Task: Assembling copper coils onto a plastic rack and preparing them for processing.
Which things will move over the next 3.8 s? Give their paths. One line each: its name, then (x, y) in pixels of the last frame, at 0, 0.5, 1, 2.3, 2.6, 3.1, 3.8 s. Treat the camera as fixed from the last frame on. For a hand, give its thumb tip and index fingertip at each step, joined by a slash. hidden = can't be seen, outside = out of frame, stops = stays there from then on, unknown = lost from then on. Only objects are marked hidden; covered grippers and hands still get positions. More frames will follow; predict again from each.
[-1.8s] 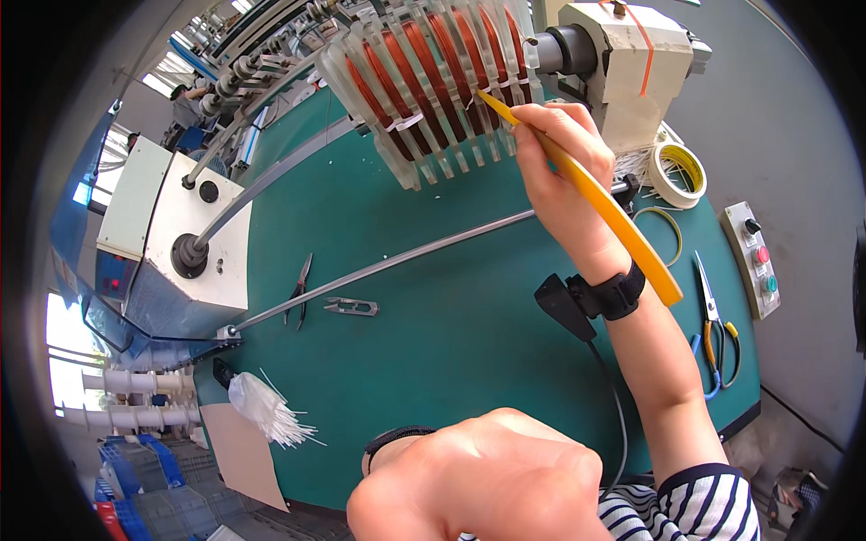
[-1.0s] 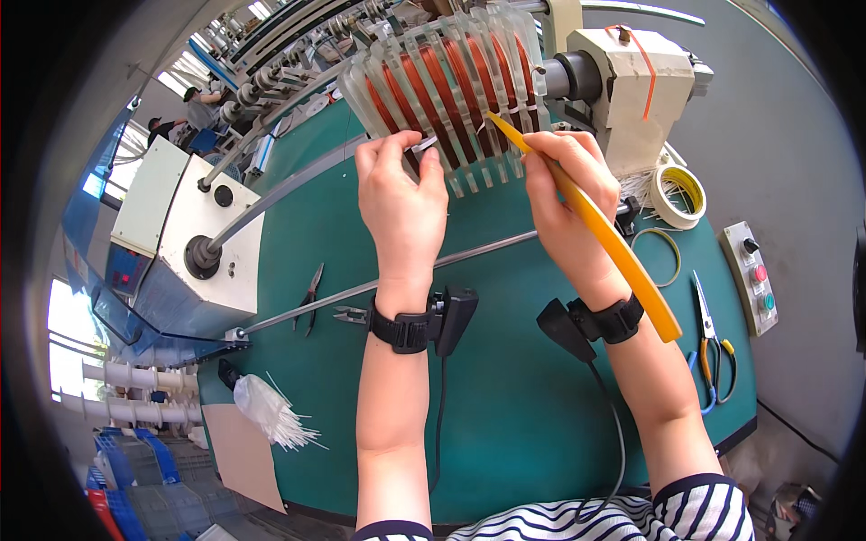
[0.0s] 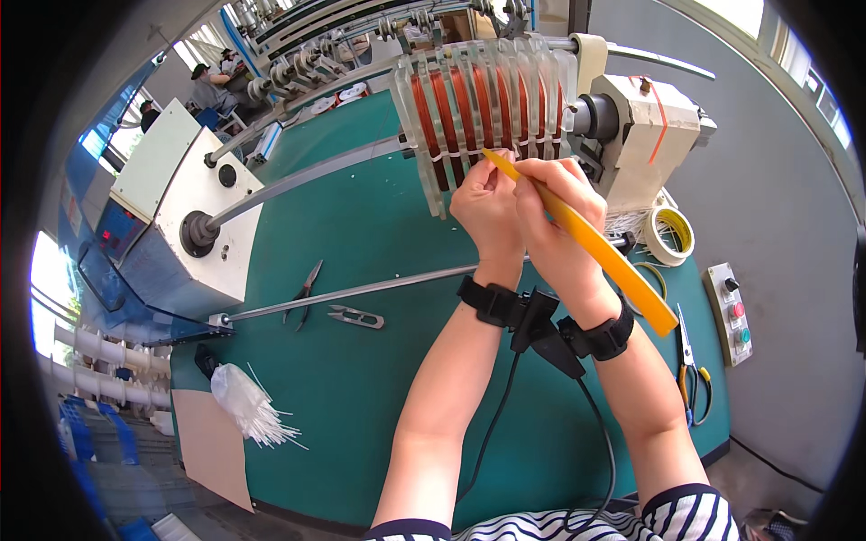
long flat yellow stick: (589, 237) (556, 239) (616, 252) (607, 248) (598, 252) (591, 252) (582, 245)
left hand: (509, 158)/(509, 151) (510, 172)/(507, 161) (485, 172)/(480, 156) (492, 151)/(485, 152) (479, 184)/(486, 171) (480, 187)/(491, 171) (471, 191)/(488, 174)
right hand: (524, 182)/(521, 166) (505, 177)/(501, 165) (565, 185)/(565, 176) (552, 186)/(555, 175) (545, 188)/(548, 178) (537, 189)/(541, 179) (529, 183)/(530, 174)

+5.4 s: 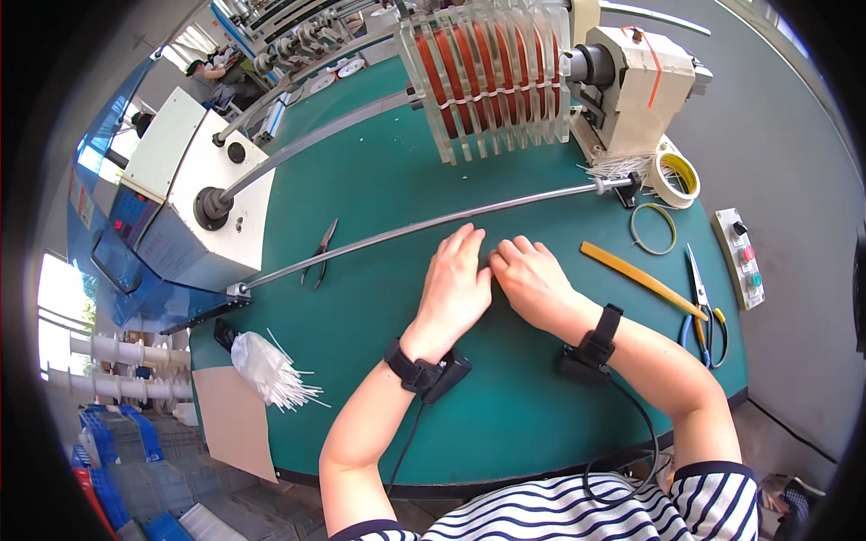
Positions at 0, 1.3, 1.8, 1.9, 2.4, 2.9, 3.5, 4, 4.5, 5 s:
small metal thread snips: hidden (581, 112) (565, 116) (562, 116) (549, 127) (519, 126) (523, 134) (559, 142) (496, 124) (499, 194)
left hand: (474, 262)/(479, 234) (447, 156)/(436, 141) (451, 156)/(436, 142) (448, 156)/(433, 142) (451, 156)/(434, 140) (453, 157)/(434, 139) (464, 150)/(453, 126) (503, 134)/(482, 100) (451, 161)/(435, 135) (417, 172)/(403, 141)
right hand: (506, 278)/(502, 265) (557, 90)/(553, 109) (541, 93)/(538, 111) (538, 92)/(534, 110) (524, 102)/(521, 121) (501, 106)/(498, 125) (510, 110)/(504, 133) (540, 114)/(531, 136) (487, 101)/(485, 123) (478, 157)/(481, 176)

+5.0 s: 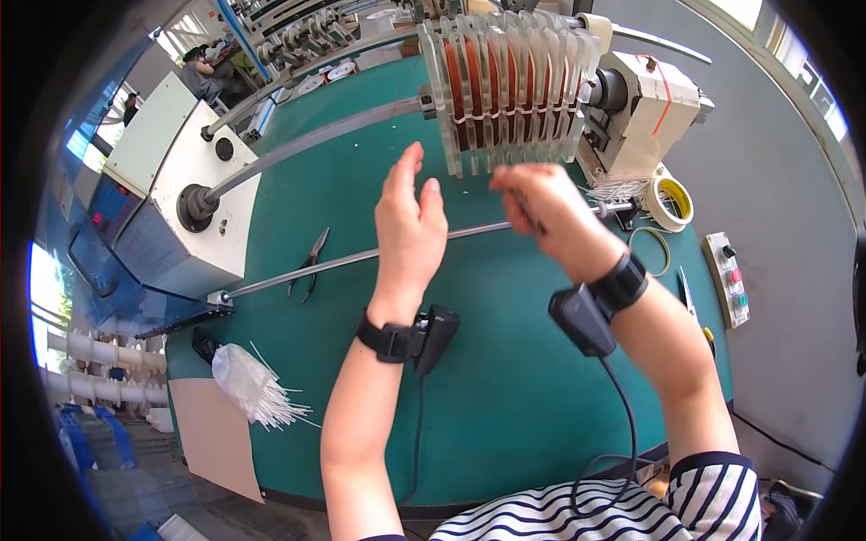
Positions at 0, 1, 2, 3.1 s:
clear plastic rack of copper coils on a metal shaft: (507, 89) (505, 90) (497, 413) (510, 430)
small metal thread snips: (528, 214) (424, 313) (424, 313) hidden
gray metal cylindrical collar: (595, 89) hidden (611, 393) (649, 318)
left hand: (430, 181)/(418, 147) (397, 114)/(390, 117) (397, 437)/(384, 420) (550, 347)/(551, 337)
right hand: (495, 171)/(495, 190) (581, 94)/(560, 61) (595, 393)/(583, 370) (588, 410)/(603, 368)

